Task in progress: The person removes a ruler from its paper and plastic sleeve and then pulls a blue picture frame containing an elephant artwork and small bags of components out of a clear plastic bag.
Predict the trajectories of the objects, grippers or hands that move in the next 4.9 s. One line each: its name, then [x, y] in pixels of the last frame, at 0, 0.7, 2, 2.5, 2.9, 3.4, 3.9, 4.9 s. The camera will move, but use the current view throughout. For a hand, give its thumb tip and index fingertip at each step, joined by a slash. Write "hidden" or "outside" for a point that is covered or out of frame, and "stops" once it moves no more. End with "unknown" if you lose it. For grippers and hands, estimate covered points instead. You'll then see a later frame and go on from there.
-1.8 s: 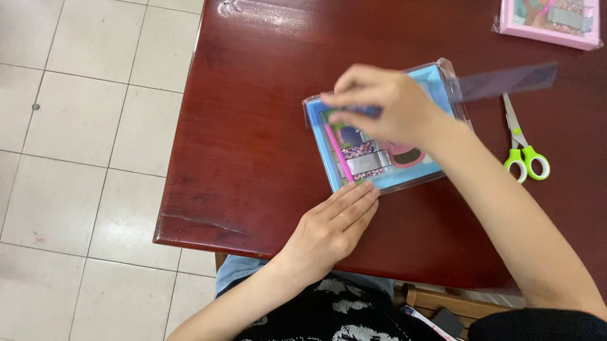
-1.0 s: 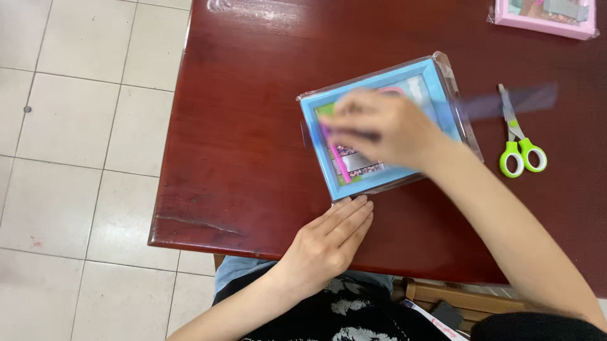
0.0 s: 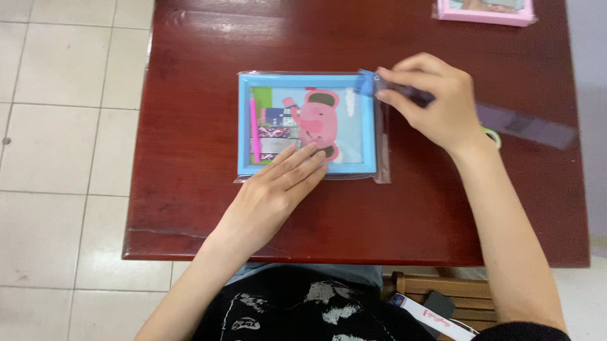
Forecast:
blue elephant picture frame in clear plastic bag: [310, 125] [315, 124] [316, 129] [314, 128] [316, 130] [321, 131] [337, 180] [335, 181]
translucent purple ruler: [465, 110] [479, 171] [486, 147] [490, 127] [491, 166] [487, 190] [452, 172] [434, 171]
left hand: [301, 180]/[326, 164] [310, 178]/[329, 164] [299, 178]/[328, 168] [301, 179]/[327, 168] [310, 188]/[329, 169] [317, 211]/[281, 147] [320, 261]/[309, 172] [310, 257]/[300, 168]
right hand: [378, 92]/[379, 74] [382, 162]/[379, 146] [374, 136]/[372, 123] [373, 116]/[370, 102] [374, 158]/[368, 142] [406, 145]/[409, 125] [361, 145]/[361, 128] [333, 152]/[330, 137]

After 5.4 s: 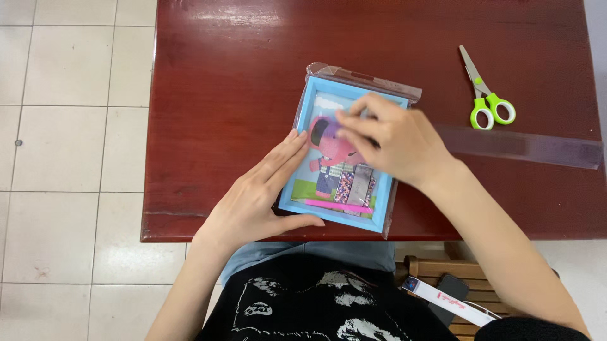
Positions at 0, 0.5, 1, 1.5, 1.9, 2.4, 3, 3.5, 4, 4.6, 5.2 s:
blue elephant picture frame in clear plastic bag: [345, 153] [346, 149] [346, 150] [345, 149] [346, 149] [346, 148] [344, 141] [338, 143] [338, 142] [335, 138] [327, 136]
translucent purple ruler: [460, 139] [481, 157] [483, 131] [506, 120] [480, 110] [469, 156] [472, 272] [473, 253] [442, 202] [482, 175] [438, 94]
left hand: [322, 226]/[311, 142] [331, 220]/[313, 146] [328, 222]/[326, 166] [327, 221]/[326, 167] [326, 222]/[325, 167] [338, 221]/[330, 166] [369, 216]/[339, 162] [353, 222]/[318, 156] [351, 219]/[315, 158] [334, 221]/[312, 157] [299, 212]/[287, 145]
right hand: [342, 133]/[338, 120] [384, 126]/[384, 106] [358, 121]/[358, 109] [379, 115]/[384, 106] [346, 112]/[348, 102] [394, 124]/[392, 86] [403, 215]/[407, 186] [384, 177]/[389, 153] [359, 129]/[369, 107] [390, 149]/[383, 132] [350, 91]/[343, 70]

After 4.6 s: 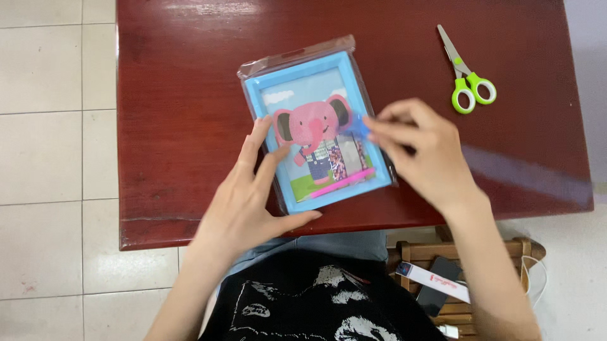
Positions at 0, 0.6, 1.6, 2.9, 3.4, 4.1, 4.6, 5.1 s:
blue elephant picture frame in clear plastic bag: [314, 130] [305, 128] [300, 128] [303, 127] [306, 131] [325, 102] [317, 93] [322, 96]
translucent purple ruler: [465, 159] [417, 77] [403, 86] [405, 169] [448, 130] [443, 138] stops
left hand: [319, 215]/[292, 151] [282, 209]/[263, 140] [252, 196]/[245, 177] [254, 198]/[248, 183] [255, 119]/[238, 107] [287, 81]/[258, 73] [237, 55]/[252, 34] [231, 52]/[261, 33]
right hand: [372, 138]/[364, 120] [327, 80]/[318, 58] [306, 84]/[297, 64] [311, 171]/[298, 156] [408, 47]/[412, 32] [360, 114]/[382, 79] [358, 104]/[383, 61] [379, 100]/[399, 61]

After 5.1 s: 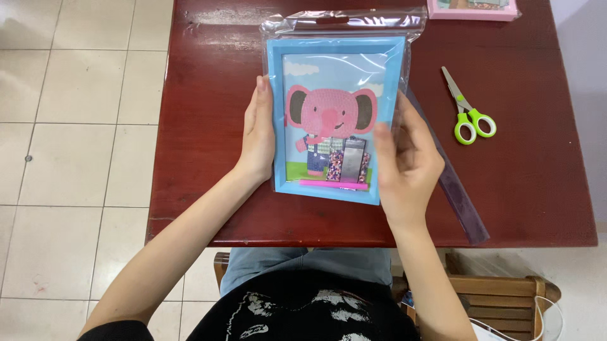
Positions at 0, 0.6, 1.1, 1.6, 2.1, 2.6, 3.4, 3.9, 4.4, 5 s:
blue elephant picture frame in clear plastic bag: [333, 117] [336, 114] [342, 120] [339, 117] [327, 106] [326, 105] [331, 113] [335, 114] [339, 118] [373, 93]
left hand: [261, 79]/[285, 65] [264, 85]/[289, 67] [283, 94]/[305, 70] [277, 91]/[302, 79] [261, 84]/[286, 73] [260, 85]/[275, 63] [257, 88]/[280, 69] [259, 97]/[296, 90] [261, 99]/[298, 101] [307, 117]/[292, 67]
right hand: [380, 123]/[397, 92] [393, 117]/[398, 91] [398, 115]/[397, 94] [306, 123]/[319, 94] [305, 152]/[309, 121] [293, 186]/[295, 157] [392, 115]/[390, 93] [406, 120]/[387, 110] [407, 115]/[385, 110] [423, 119]/[426, 104]

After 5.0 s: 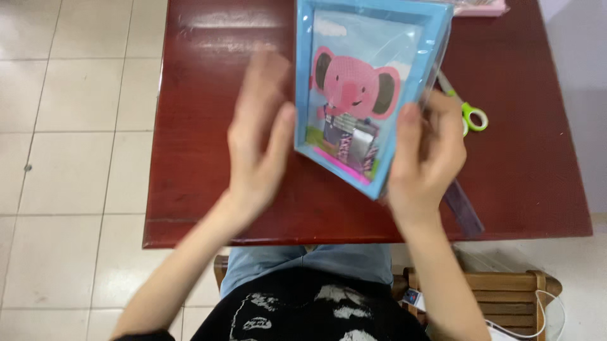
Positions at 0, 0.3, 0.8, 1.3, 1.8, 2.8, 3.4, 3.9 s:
blue elephant picture frame in clear plastic bag: [358, 90] [313, 90] [340, 99] [329, 101] [336, 86] [303, 80] [310, 86] [295, 85]
left hand: [294, 115]/[279, 67] [274, 140]/[279, 102] [260, 113]/[283, 90] [259, 126]/[280, 93] [289, 69]/[304, 58] [262, 72]/[275, 60] [274, 80]/[285, 74] [256, 70]/[263, 47]
right hand: [407, 113]/[410, 99] [382, 149]/[372, 119] [411, 146]/[423, 111] [395, 114]/[395, 89] [395, 104]/[394, 80] [278, 169]/[281, 163] [291, 159]/[289, 174] [287, 176]/[291, 179]

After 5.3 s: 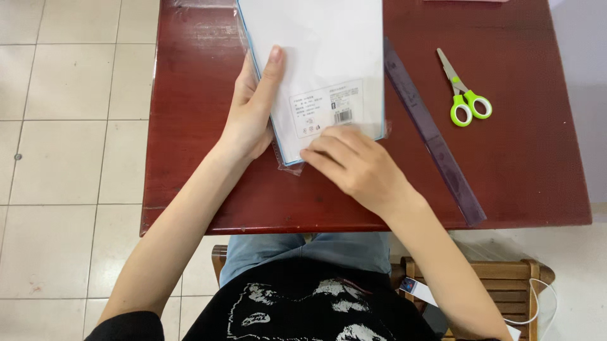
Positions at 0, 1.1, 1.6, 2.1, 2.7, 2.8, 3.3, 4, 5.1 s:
blue elephant picture frame in clear plastic bag: [318, 68] [318, 70] [306, 67] [315, 71] [296, 66] [296, 66] [303, 66] [303, 84] [320, 82]
left hand: [274, 51]/[286, 37] [273, 51]/[287, 36] [259, 42]/[274, 33] [270, 49]/[284, 33] [242, 36]/[258, 22] [240, 36]/[255, 23] [244, 41]/[265, 30] [214, 36]/[286, 20] [227, 22]/[298, 16]
right hand: [311, 148]/[308, 151] [328, 144]/[326, 149] [332, 166]/[326, 160] [360, 146]/[347, 145] [357, 155]/[348, 155] [356, 150]/[348, 152] [342, 135]/[349, 133] [320, 154]/[319, 156] [341, 170]/[343, 163]

